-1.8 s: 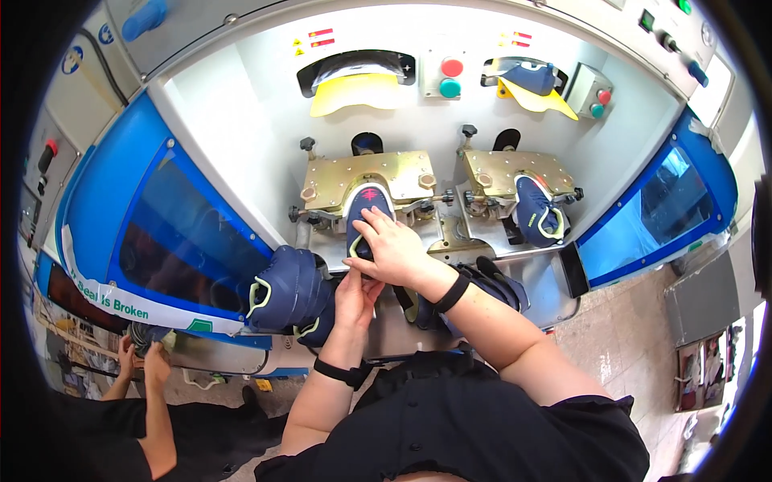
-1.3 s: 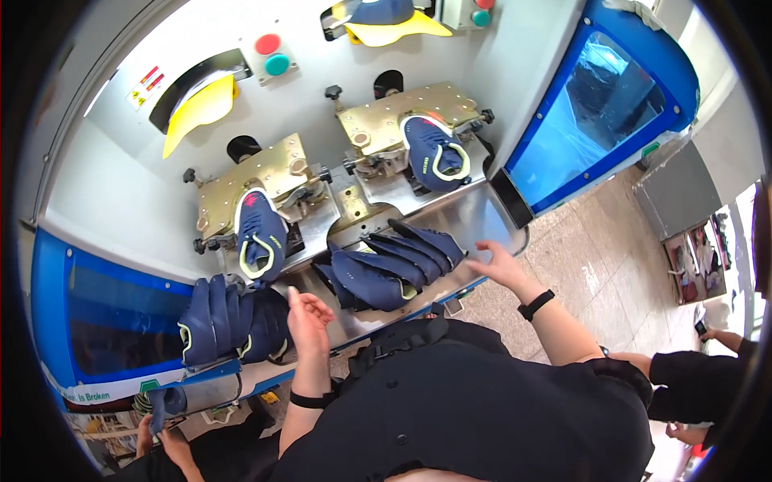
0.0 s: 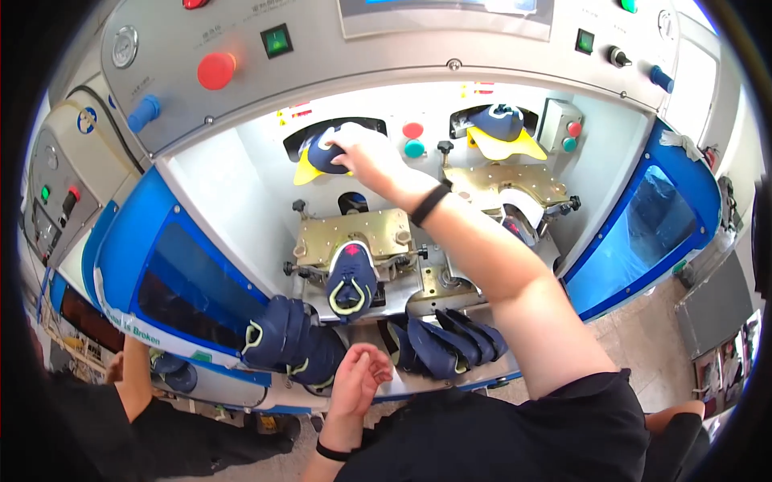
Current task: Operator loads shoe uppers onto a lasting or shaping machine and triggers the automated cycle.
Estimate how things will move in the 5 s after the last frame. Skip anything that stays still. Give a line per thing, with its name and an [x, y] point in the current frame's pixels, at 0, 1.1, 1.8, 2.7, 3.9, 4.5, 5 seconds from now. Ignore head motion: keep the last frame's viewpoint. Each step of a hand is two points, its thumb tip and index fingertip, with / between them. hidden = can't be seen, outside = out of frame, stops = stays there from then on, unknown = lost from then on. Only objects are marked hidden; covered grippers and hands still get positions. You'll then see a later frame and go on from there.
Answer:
navy shoe upper with lime trim: [516, 230] [516, 230] [514, 263] [250, 328] [268, 334] stops
left hand: [366, 353]/[373, 348] [390, 346]/[398, 344] [437, 345]/[440, 328] [320, 380]/[328, 365] [294, 393]/[290, 396] [355, 361]/[350, 371] [340, 320]/[358, 318]
right hand: [339, 161]/[333, 141] [498, 298]/[511, 283] [515, 331]/[525, 320] [245, 337]/[232, 317] [296, 313]/[295, 310] [360, 332]/[359, 318] [352, 317]/[355, 302]

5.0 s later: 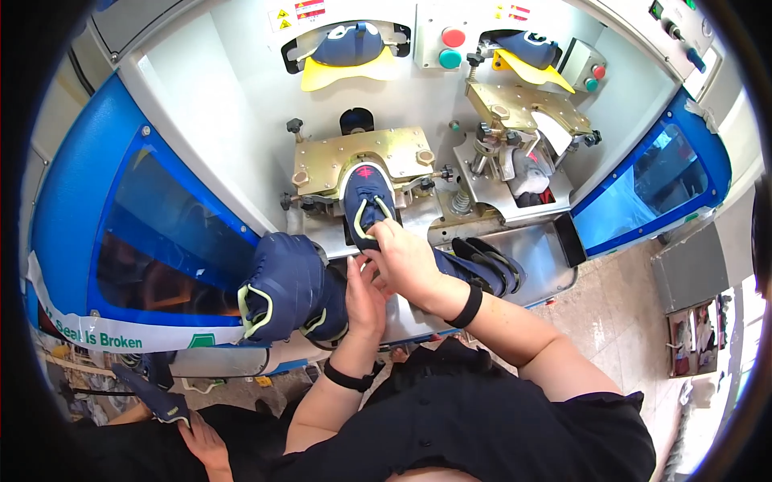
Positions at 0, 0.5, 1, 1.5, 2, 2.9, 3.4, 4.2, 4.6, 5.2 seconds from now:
navy shoe upper with lime trim: [528, 48] [528, 48] [538, 83] [533, 190] [532, 179] [530, 178] [529, 178] [536, 184] stops
navy shoe upper with lime trim: hidden hidden hidden hidden hidden hidden hidden [515, 269] [529, 260] [548, 56]
left hand: [352, 259]/[370, 254] [362, 268]/[379, 270] [455, 271]/[461, 281] [522, 216]/[525, 221] [521, 199]/[523, 206] [522, 196]/[520, 207] [519, 196]/[519, 211] [505, 252]/[500, 249] [499, 288]/[501, 279] [474, 296]/[482, 280]
right hand: [369, 254]/[372, 236] [484, 98]/[488, 79] [540, 115]/[551, 107] [538, 234]/[546, 224] [532, 200]/[531, 179] [529, 195]/[527, 176] [521, 193]/[521, 172] [526, 277]/[531, 259] [542, 295]/[548, 278] [556, 77]/[564, 57]

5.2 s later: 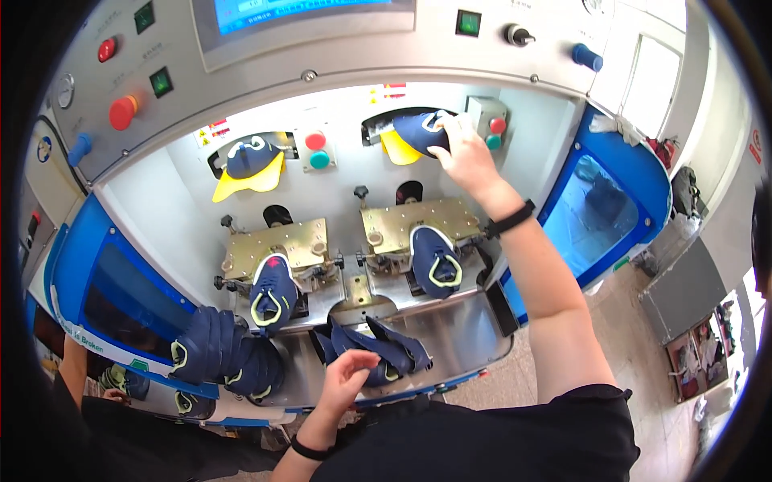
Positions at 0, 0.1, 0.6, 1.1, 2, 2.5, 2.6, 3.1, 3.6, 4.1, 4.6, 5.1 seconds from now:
navy shoe upper with lime trim: [274, 293] [274, 293] [274, 293] [274, 293] [274, 293] [274, 293] [274, 293] [274, 293] [297, 348] [315, 339] [466, 342] [480, 326]
navy shoe upper with lime trim: [423, 130] [410, 125] stops
stack of navy shoe uppers: [373, 353] [373, 353] [373, 353] [373, 353] [369, 348] [377, 346] [376, 345] [368, 347] [353, 356] stops
left hand: [366, 370]/[373, 356] [357, 374]/[361, 360] [321, 382]/[322, 372] [308, 367]/[305, 366] [376, 365]/[353, 348] [369, 366]/[354, 348] [369, 364]/[352, 352] [340, 360]/[338, 361] [304, 378]/[293, 351] [317, 373]/[326, 345] [381, 366]/[399, 354] [348, 363]/[361, 350]
right hand: [434, 149]/[439, 125] [426, 136]/[428, 112] [477, 177]/[475, 165] [421, 346]/[418, 340] [394, 370]/[423, 325] [410, 358]/[416, 322] [413, 357]/[420, 323] [347, 366]/[337, 343] [295, 362]/[288, 335] [340, 399]/[332, 374] [473, 388]/[474, 376] [479, 351]/[480, 335]

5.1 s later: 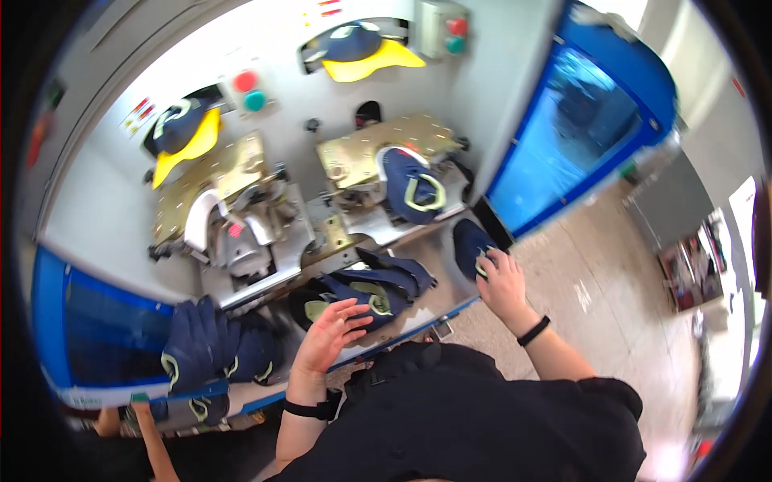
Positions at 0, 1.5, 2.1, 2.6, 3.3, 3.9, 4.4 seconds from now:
navy shoe upper with lime trim: [179, 123] [242, 259] [247, 254] [241, 260] [242, 267] [250, 258] [248, 260]
navy shoe upper with lime trim: [402, 271] [402, 271] [402, 271] [402, 271] [402, 271] [410, 268] [239, 204]
left hand: [343, 319]/[354, 300] [249, 292]/[257, 280] [250, 288]/[258, 274] [251, 291]/[258, 282] [248, 296]/[260, 286] [237, 299]/[250, 288] [245, 298]/[260, 288]
right hand: [480, 277]/[480, 260] [240, 297]/[226, 267] unknown

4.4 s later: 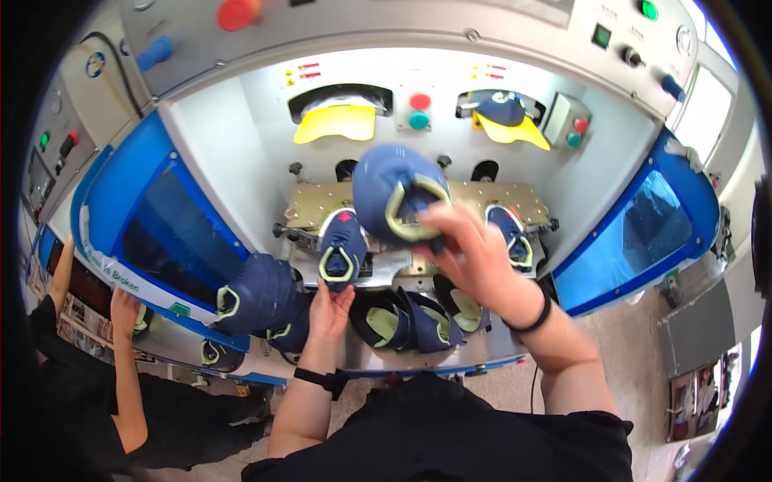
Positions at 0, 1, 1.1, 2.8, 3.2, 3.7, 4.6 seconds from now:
navy shoe upper with lime trim: [399, 195] [329, 105] stops
left hand: [315, 280]/[332, 277] [328, 283]/[341, 280] [327, 284]/[340, 280] [402, 355]/[365, 332] [405, 362]/[372, 334] [402, 360]/[370, 335] [393, 361]/[368, 333]
right hand: [417, 251]/[420, 216] [417, 202]/[409, 192] [417, 213]/[408, 205] [475, 35]/[404, 68] [461, 72]/[420, 69] [452, 138]/[458, 79] [477, 338]/[482, 337]

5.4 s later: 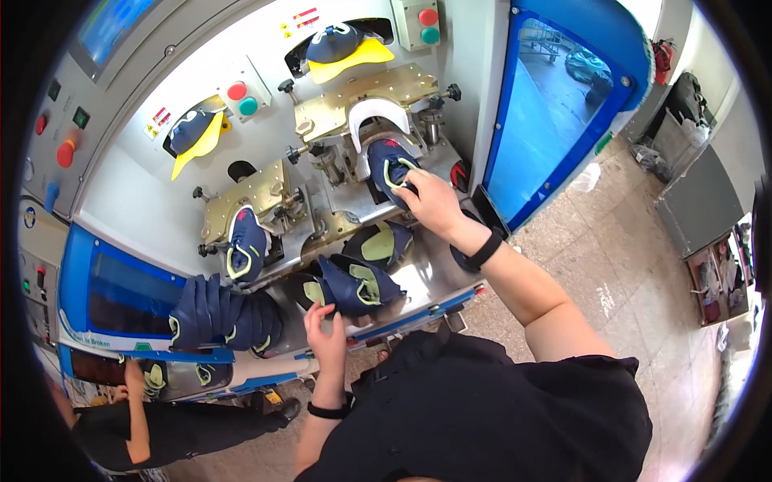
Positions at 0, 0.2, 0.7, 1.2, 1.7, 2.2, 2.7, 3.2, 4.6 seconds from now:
navy shoe upper with lime trim: [394, 171] [399, 165] [480, 224] [470, 238] [462, 247] stops
navy shoe upper with lime trim: [334, 42] [334, 42] [332, 42] [330, 42] [328, 43] [350, 90] [401, 172] [391, 170] [390, 173]
left hand: [338, 318]/[331, 310] [327, 331]/[323, 323] [323, 311]/[321, 306] [320, 305]/[317, 300] [306, 306]/[303, 301] [328, 296]/[327, 291] [390, 202]/[398, 205] [398, 192]/[397, 199] [389, 199]/[393, 204]
right hand: [397, 191]/[409, 186] [375, 207]/[385, 201] [497, 264]/[501, 258] [480, 263]/[487, 248] [336, 34]/[342, 18] [367, 129]/[383, 123] [403, 207]/[412, 205] [398, 187]/[401, 164] [381, 186]/[382, 163]

